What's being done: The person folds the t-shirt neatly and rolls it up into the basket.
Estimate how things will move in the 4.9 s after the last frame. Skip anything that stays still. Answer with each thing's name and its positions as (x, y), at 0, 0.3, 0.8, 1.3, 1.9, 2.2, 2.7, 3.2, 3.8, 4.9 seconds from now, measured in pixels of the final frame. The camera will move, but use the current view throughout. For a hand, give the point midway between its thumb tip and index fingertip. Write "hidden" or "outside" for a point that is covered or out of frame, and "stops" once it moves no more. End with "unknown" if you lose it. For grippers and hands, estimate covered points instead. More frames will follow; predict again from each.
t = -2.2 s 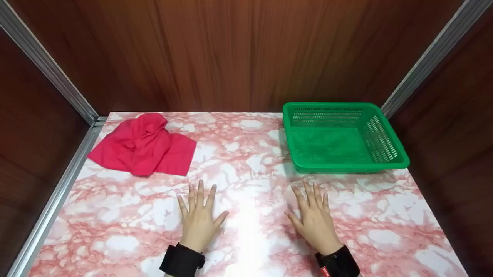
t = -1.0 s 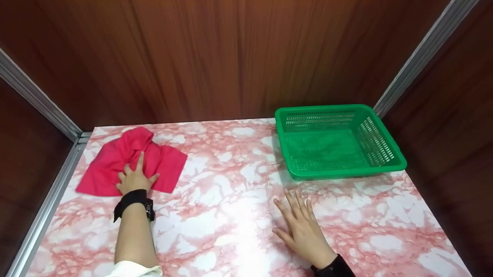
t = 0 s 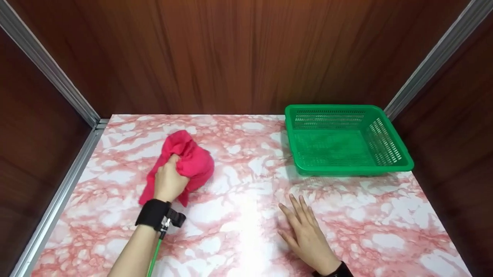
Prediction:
red t-shirt: (181, 165) (208, 168) (247, 208) (244, 207) (245, 204) (246, 204) (242, 201) (237, 200) (230, 196) (223, 220)
left hand: (189, 165) (216, 177) (239, 199) (198, 194) (205, 196) (205, 197) (201, 192) (174, 178) (147, 168) (159, 193)
right hand: (283, 216) (286, 219) (300, 214) (264, 220) (249, 225) (252, 231) (266, 208) (305, 174) (326, 158) (300, 196)

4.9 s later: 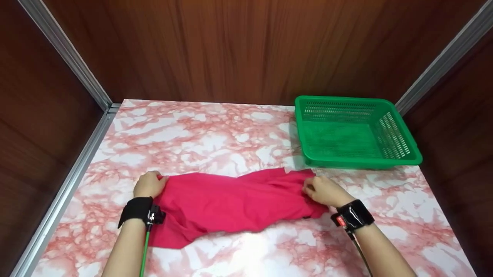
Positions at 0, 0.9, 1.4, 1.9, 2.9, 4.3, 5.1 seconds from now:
red t-shirt: (231, 203) (228, 203) (229, 201) (234, 200) (234, 202) (235, 194) (234, 179)
left hand: (169, 176) (161, 172) (168, 167) (184, 174) (185, 189) (180, 169) (162, 148)
right hand: (306, 185) (281, 169) (279, 154) (290, 137) unknown

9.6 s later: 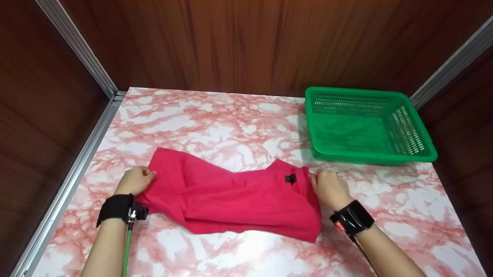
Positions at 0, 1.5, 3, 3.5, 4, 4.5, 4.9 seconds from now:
red t-shirt: (231, 200) (234, 198) (227, 164) (228, 160) (233, 155) stops
left hand: (157, 172) (178, 150) (188, 117) (229, 176) (219, 174) (177, 194) (169, 190)
right hand: (315, 177) (284, 151) (269, 105) (283, 183) (304, 175) (316, 208) (322, 188)

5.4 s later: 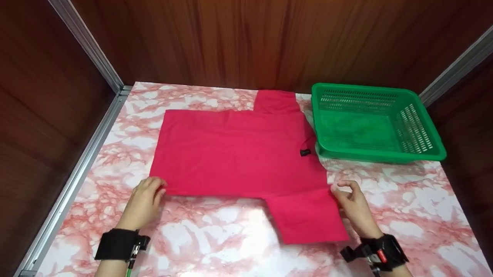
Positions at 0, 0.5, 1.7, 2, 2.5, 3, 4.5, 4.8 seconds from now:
left hand: (171, 186) (161, 194) (145, 196) (147, 209) (149, 206) (154, 168) (202, 171) unknown
right hand: (338, 185) (327, 247) (319, 244) (325, 243) (332, 236) (327, 160) (292, 180) (293, 189)

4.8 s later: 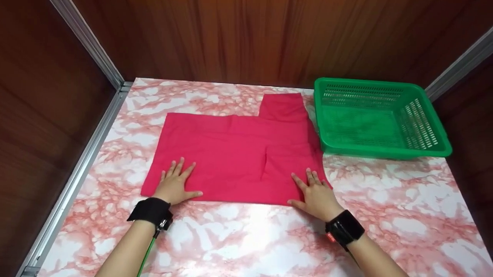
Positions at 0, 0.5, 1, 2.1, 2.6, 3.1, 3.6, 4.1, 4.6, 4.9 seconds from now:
red t-shirt: (240, 159) (239, 172) (241, 183) (238, 184) (237, 184) (237, 184) (239, 185) (242, 182) (239, 189) (240, 195)
right hand: (295, 186) (296, 203) (299, 215) (302, 123) unknown

